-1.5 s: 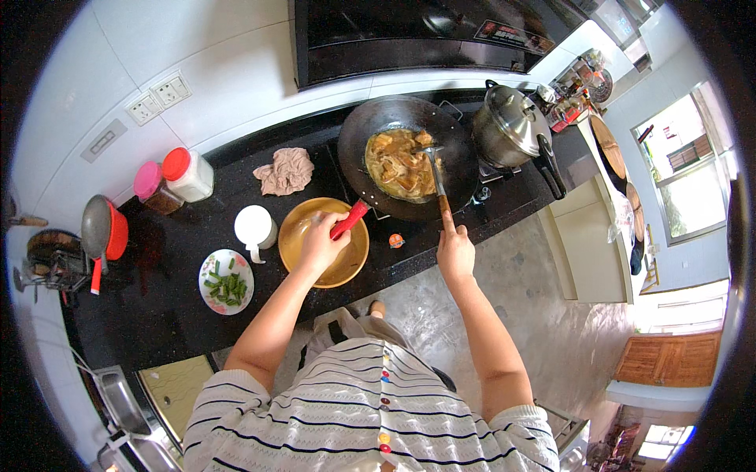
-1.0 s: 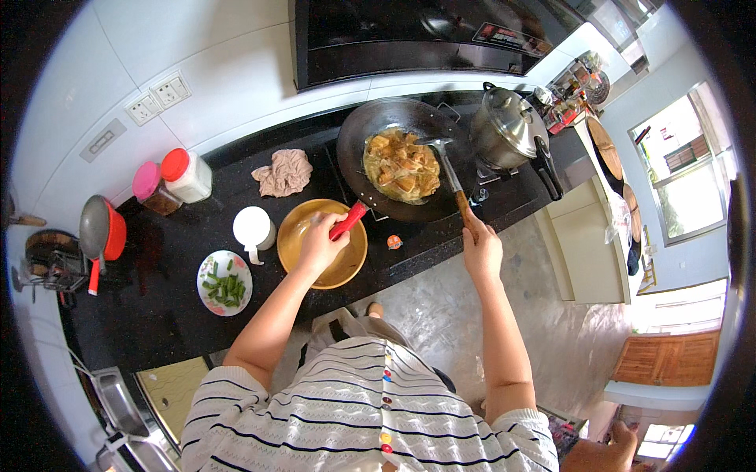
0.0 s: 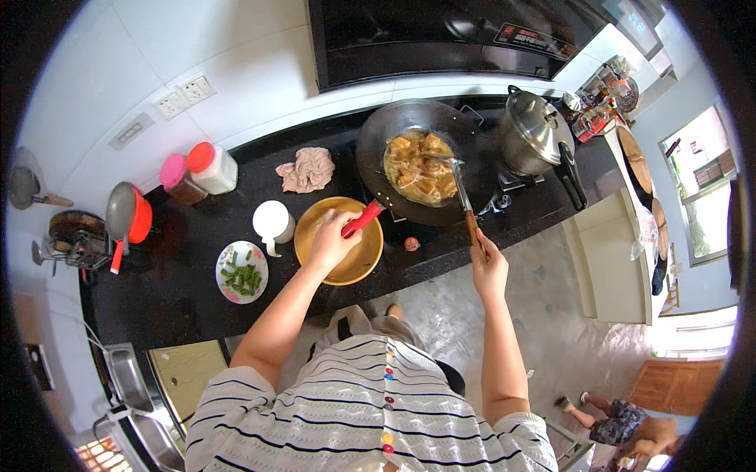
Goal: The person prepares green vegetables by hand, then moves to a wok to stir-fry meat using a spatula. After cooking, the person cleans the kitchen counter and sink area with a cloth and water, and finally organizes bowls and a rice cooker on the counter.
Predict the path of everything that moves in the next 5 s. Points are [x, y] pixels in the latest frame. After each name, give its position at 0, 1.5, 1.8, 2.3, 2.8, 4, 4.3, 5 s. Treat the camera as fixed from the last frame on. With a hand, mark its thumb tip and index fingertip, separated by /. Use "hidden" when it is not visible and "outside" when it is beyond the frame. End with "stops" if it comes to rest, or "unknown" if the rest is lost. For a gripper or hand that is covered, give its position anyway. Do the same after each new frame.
metal spatula with wooden handle: [465, 202] [456, 200] [452, 189] [454, 203] [448, 180] [478, 228] [508, 227] [486, 210]
right hand: [474, 248]/[479, 231] [462, 242]/[465, 222] [455, 231]/[459, 211] [462, 249]/[465, 228] [455, 222]/[458, 204] [493, 271]/[495, 252] [517, 274]/[519, 255] [495, 257]/[499, 237]

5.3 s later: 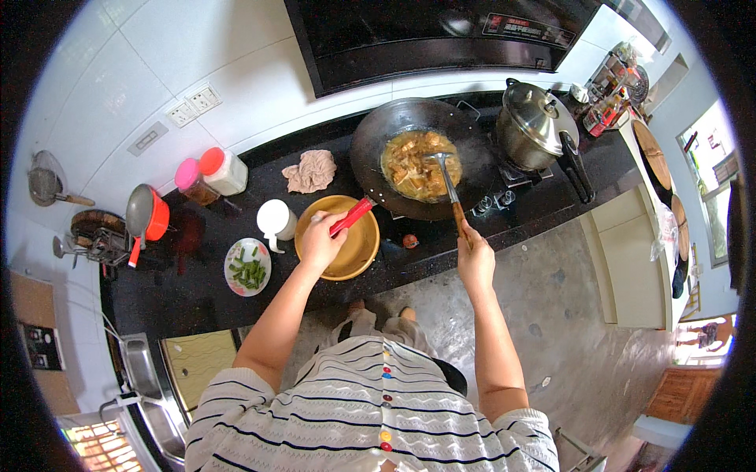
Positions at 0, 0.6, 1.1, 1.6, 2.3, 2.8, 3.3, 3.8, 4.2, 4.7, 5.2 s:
metal spatula with wooden handle: [454, 197] [442, 190] [430, 185] [432, 189] [442, 198] stops
green and white dishcloth: hidden hidden hidden hidden hidden outside outside outside outside [201, 465] [173, 405]
black-handled kitchen scissors: hidden hidden hidden hidden hidden outside outside outside outside outside [178, 468]
left hand: [345, 230]/[344, 214] [346, 231]/[345, 215] [346, 229]/[345, 214] [348, 231]/[348, 215] [328, 316]/[332, 306] [275, 387]/[262, 380] [252, 454]/[239, 452] outside outside outside [186, 469]/[179, 469]
right hand: [463, 239]/[468, 221] [450, 235]/[454, 217] [442, 228]/[444, 211] [444, 231]/[447, 213] [398, 286]/[385, 272] [298, 349]/[288, 348] [220, 417]/[216, 417] [208, 454]/[203, 458] [217, 470]/[209, 470] [212, 455]/[209, 456] [187, 401]/[180, 402]

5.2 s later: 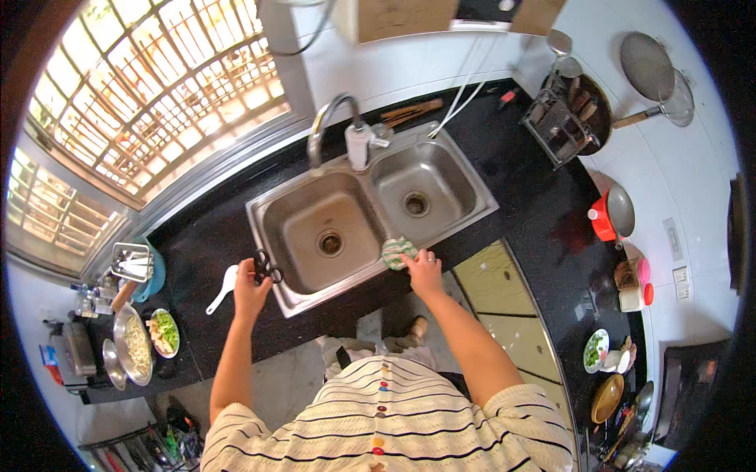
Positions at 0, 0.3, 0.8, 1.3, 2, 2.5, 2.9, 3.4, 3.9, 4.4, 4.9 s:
green and white dishcloth: [398, 251] [412, 247] [429, 236] [429, 236] [403, 238] [399, 248] [397, 243] [366, 190] [349, 205] [324, 205] [320, 196]
black-handled kitchen scissors: [263, 265] [381, 241] [496, 196] [534, 124] hidden hidden hidden hidden hidden hidden hidden
left hand: [267, 277]/[254, 259] [382, 251]/[369, 239] [491, 192]/[482, 192] [413, 218]/[408, 213] [421, 260]/[411, 241] [413, 284]/[411, 265] [420, 284]/[417, 262] [395, 227]/[391, 209] [348, 214]/[367, 218] [335, 205]/[340, 205] [317, 198]/[322, 194]
right hand: [411, 272]/[401, 258] [404, 276]/[408, 249] [485, 220]/[486, 220] [525, 129]/[526, 133] [528, 142]/[532, 144] [423, 262]/[410, 254] [419, 258]/[412, 247] [389, 206]/[379, 197] [367, 226]/[357, 219] [388, 144]/[389, 147] [388, 151]/[388, 153]

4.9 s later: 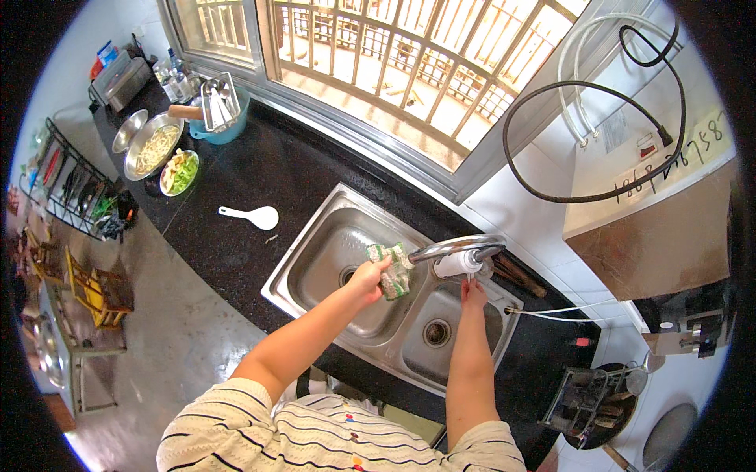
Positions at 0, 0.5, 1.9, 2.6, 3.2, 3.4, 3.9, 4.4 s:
green and white dishcloth: [391, 269] [387, 284] [372, 281] [385, 288] [386, 294] [381, 302] [376, 291] [370, 284]
left hand: [389, 255]/[397, 256] [387, 272]/[386, 268] [379, 263]/[389, 286] [387, 282]/[403, 288] [396, 309]/[390, 311] [385, 315]/[382, 316] [374, 300]/[372, 299] [363, 285]/[364, 278]
right hand: [474, 276]/[472, 276] [399, 265]/[399, 263] [374, 303]/[366, 283] [403, 276]/[386, 262] [392, 264]/[387, 275] [395, 279]/[389, 287] [472, 287]/[460, 282] [475, 279]/[466, 275]

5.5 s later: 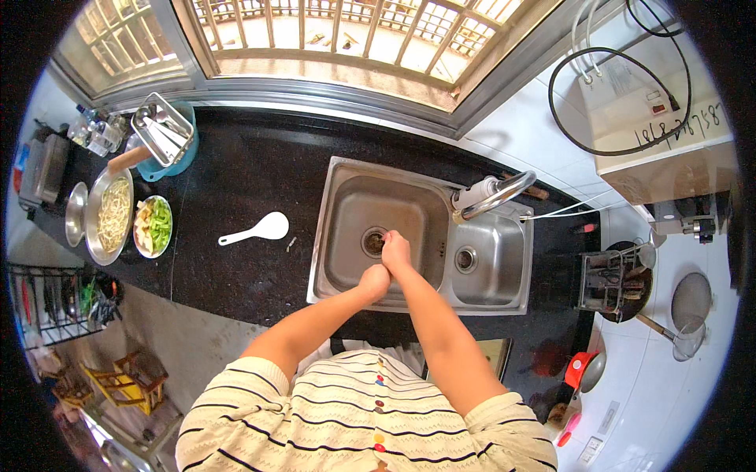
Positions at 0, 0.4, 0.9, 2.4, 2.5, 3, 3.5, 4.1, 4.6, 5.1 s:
green and white dishcloth: [395, 243] [392, 243] [386, 241] [341, 142] [338, 139] [313, 190] [275, 137] [403, 165] [404, 124] [337, 123]
left hand: [392, 274]/[388, 275] [382, 237]/[382, 250] [390, 235]/[389, 231] [330, 162]/[332, 139] [327, 159]/[331, 140] [312, 210]/[314, 202] [271, 167]/[270, 152] [389, 181]/[404, 171] [381, 134]/[393, 126] [325, 135]/[335, 123]
right hand: [387, 232]/[386, 236] [419, 224]/[411, 216] [394, 244]/[398, 237] [346, 149]/[350, 138] [344, 151]/[345, 139] [328, 207]/[329, 204] [274, 157]/[267, 145] [409, 179]/[413, 165] [406, 128]/[423, 123] [346, 133]/[344, 122]

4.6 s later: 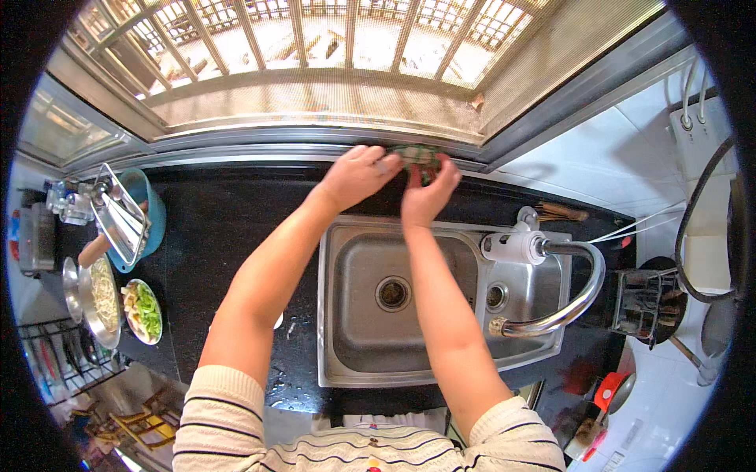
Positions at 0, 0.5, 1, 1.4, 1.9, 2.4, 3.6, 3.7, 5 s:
green and white dishcloth: [415, 159] [324, 167] [476, 198] [413, 198] [320, 238] [319, 313] [363, 289] [347, 328] [273, 282]
white plastic rice paddle: [276, 320] [276, 320] [276, 320] [276, 320] [276, 320] [276, 320] [232, 324] [233, 335] [227, 267]
left hand: [384, 177]/[400, 165] [311, 184]/[322, 166] [465, 209]/[470, 199] [391, 216]/[406, 201] [307, 264]/[323, 244] [321, 343]/[326, 323] [243, 351]/[232, 344] [247, 361]/[236, 354] [215, 300]/[216, 277]
right hand: [417, 165]/[440, 156] [338, 179]/[333, 165] [483, 199]/[492, 197] [407, 210]/[420, 189] [323, 260]/[328, 233] [333, 334]/[325, 313] [370, 300]/[364, 287] [356, 328]/[347, 318] [261, 310]/[256, 285]

